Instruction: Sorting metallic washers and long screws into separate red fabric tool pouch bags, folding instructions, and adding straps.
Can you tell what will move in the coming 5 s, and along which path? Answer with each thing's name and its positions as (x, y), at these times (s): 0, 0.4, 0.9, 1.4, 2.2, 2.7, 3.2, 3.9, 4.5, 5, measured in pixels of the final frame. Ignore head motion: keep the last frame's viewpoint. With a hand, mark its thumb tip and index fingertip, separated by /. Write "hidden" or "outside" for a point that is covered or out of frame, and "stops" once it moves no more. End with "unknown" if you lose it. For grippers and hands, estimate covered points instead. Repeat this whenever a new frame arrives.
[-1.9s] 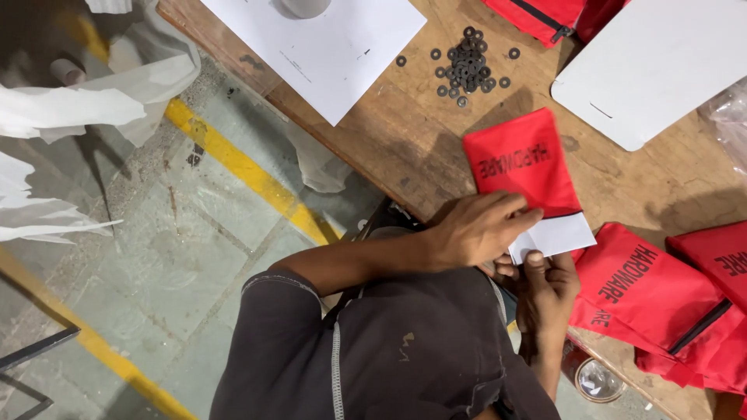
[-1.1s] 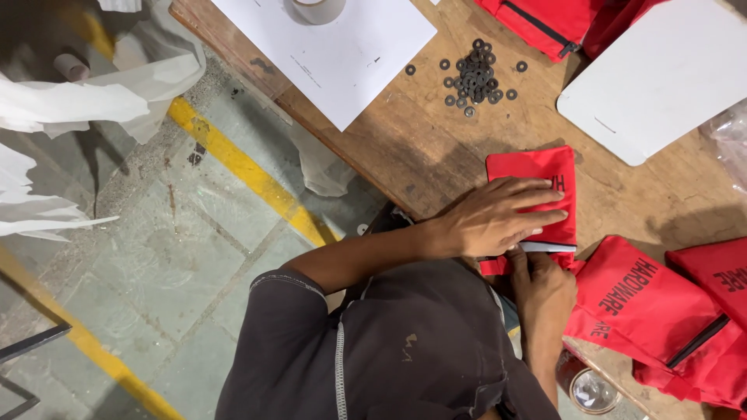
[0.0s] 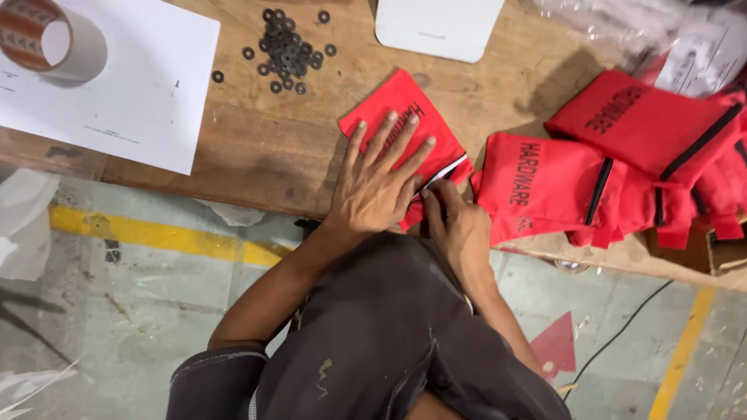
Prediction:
red HARDWARE zip pouch: (405, 142) (409, 141) (393, 149) (391, 140) (397, 134) (402, 136) (384, 161) stops
folded white instruction sheet: (444, 173) (457, 165) (434, 173) hidden hidden hidden hidden hidden hidden hidden
handful of metal washers: hidden hidden hidden hidden hidden hidden hidden (291, 159) (274, 168) (281, 163)
left hand: (418, 183)/(433, 138) (430, 173)/(425, 117) (416, 203)/(408, 152) (412, 197)/(412, 158) (421, 204)/(424, 168) (422, 197)/(419, 162) (309, 185)/(307, 150) (252, 181)/(289, 142) (231, 192)/(269, 145) (238, 186)/(276, 140)
right hand: (427, 194)/(431, 186) (440, 200)/(450, 178) (425, 197)/(426, 161) (443, 181)/(476, 148) (419, 179)/(439, 140) (425, 180)/(442, 142) (346, 109)/(332, 90) (303, 157)/(290, 147) (298, 106)/(292, 92) (308, 91)/(309, 97)

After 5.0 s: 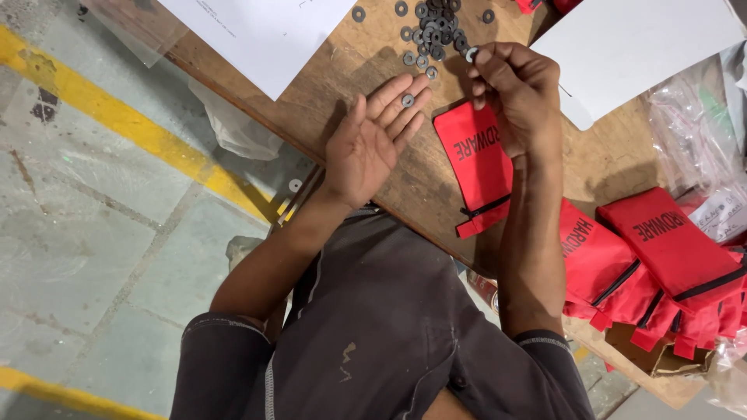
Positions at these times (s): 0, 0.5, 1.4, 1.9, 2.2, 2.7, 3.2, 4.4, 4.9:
handful of metal washers: (407, 100) (438, 92) (445, 89) (444, 88) (434, 88) (439, 85) (440, 86) (437, 89) (436, 90)
left hand: (357, 94)/(410, 74) (379, 77)/(436, 69) (382, 79)/(445, 72) (381, 76)/(444, 67) (381, 78)/(435, 69) (381, 77)/(442, 66) stops
right hand: (481, 53)/(473, 58) (453, 85)/(448, 86) (502, 29)/(502, 25) (460, 71)/(458, 66) (437, 79)/(440, 74) (503, 53)/(498, 35) (474, 47)/(479, 33) (509, 57)/(512, 41) (488, 60)/(496, 54)

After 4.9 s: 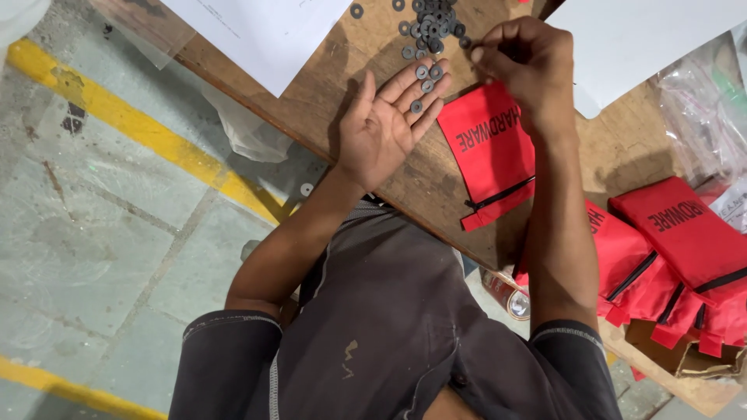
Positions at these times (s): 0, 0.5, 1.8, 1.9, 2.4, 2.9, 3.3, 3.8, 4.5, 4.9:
handful of metal washers: (425, 84) (423, 86) (419, 88) (418, 88) (410, 88) (416, 87) stops
right hand: (476, 51)/(484, 45) (431, 88)/(449, 65) (467, 42)/(472, 32) (468, 46)/(474, 37) (416, 101)/(413, 83) (474, 60)/(475, 50) (459, 43)/(463, 22) (456, 79)/(453, 78) (478, 47)/(483, 36) (454, 31)/(460, 15)

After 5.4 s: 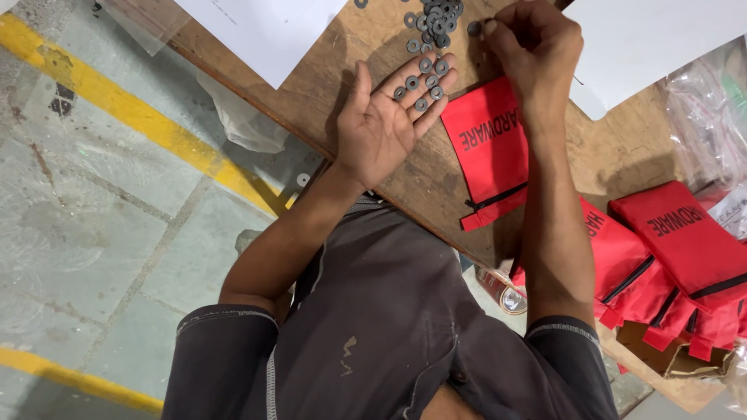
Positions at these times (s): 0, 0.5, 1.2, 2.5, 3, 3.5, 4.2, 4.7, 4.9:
handful of metal washers: (424, 84) (425, 83) (425, 84) (425, 89) (424, 90) (429, 90) (472, 108) (499, 123) (496, 122)
left hand: (357, 66)/(434, 54) (360, 63)/(436, 53) (359, 60)/(435, 50) (359, 65)/(434, 55) (359, 64)/(436, 59) (364, 62)/(441, 56) (415, 70)/(492, 78) (450, 83)/(517, 95) (447, 83)/(515, 95)
right hand: (494, 25)/(494, 27) (438, 121)/(436, 101) (481, 96)/(478, 83) (466, 66)/(468, 56) (443, 106)/(443, 92) (462, 104)/(465, 92) (567, 127)/(520, 83) (563, 146)/(528, 104) (560, 145)/(524, 103)

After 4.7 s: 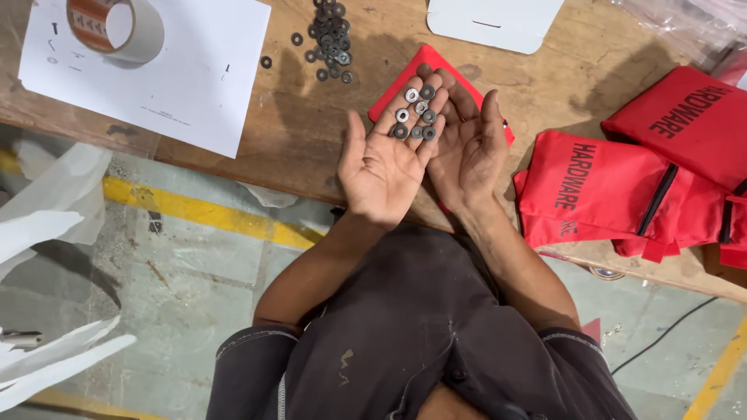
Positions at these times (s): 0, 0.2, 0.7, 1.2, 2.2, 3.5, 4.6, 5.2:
red HARDWARE zip pouch: (438, 105) (438, 105) (438, 105) (438, 105) (438, 132) (497, 146) (436, 128) (448, 145)
handful of metal washers: (416, 113) (412, 115) (421, 126) (440, 151) (527, 193) hidden hidden hidden
left hand: (347, 109)/(419, 80) (346, 110)/(417, 81) (371, 113)/(428, 104) (423, 137)/(474, 113) (471, 167)/(469, 160) (491, 160)/(487, 157) (457, 159)/(446, 155) (468, 181)/(463, 177)
right hand: (500, 96)/(444, 76) (494, 97)/(439, 78) (478, 103)/(436, 90) (454, 123)/(430, 109) (568, 170)/(516, 161) (584, 137)/(499, 139) (523, 182)/(526, 151) outside

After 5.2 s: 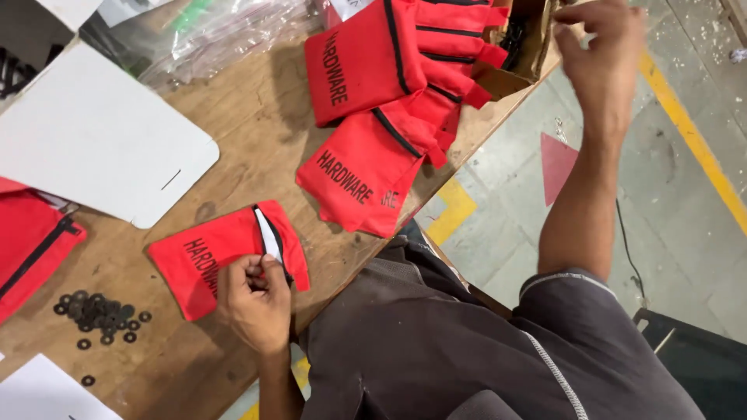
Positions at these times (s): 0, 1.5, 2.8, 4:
red HARDWARE zip pouch: (228, 254) (181, 271) (191, 275) (191, 275)
left hand: (268, 257)/(260, 260) (231, 256)/(221, 265) (32, 235)/outside outside
right hand: (562, 33)/(560, 9) (241, 231)/(237, 212) (30, 91)/outside outside

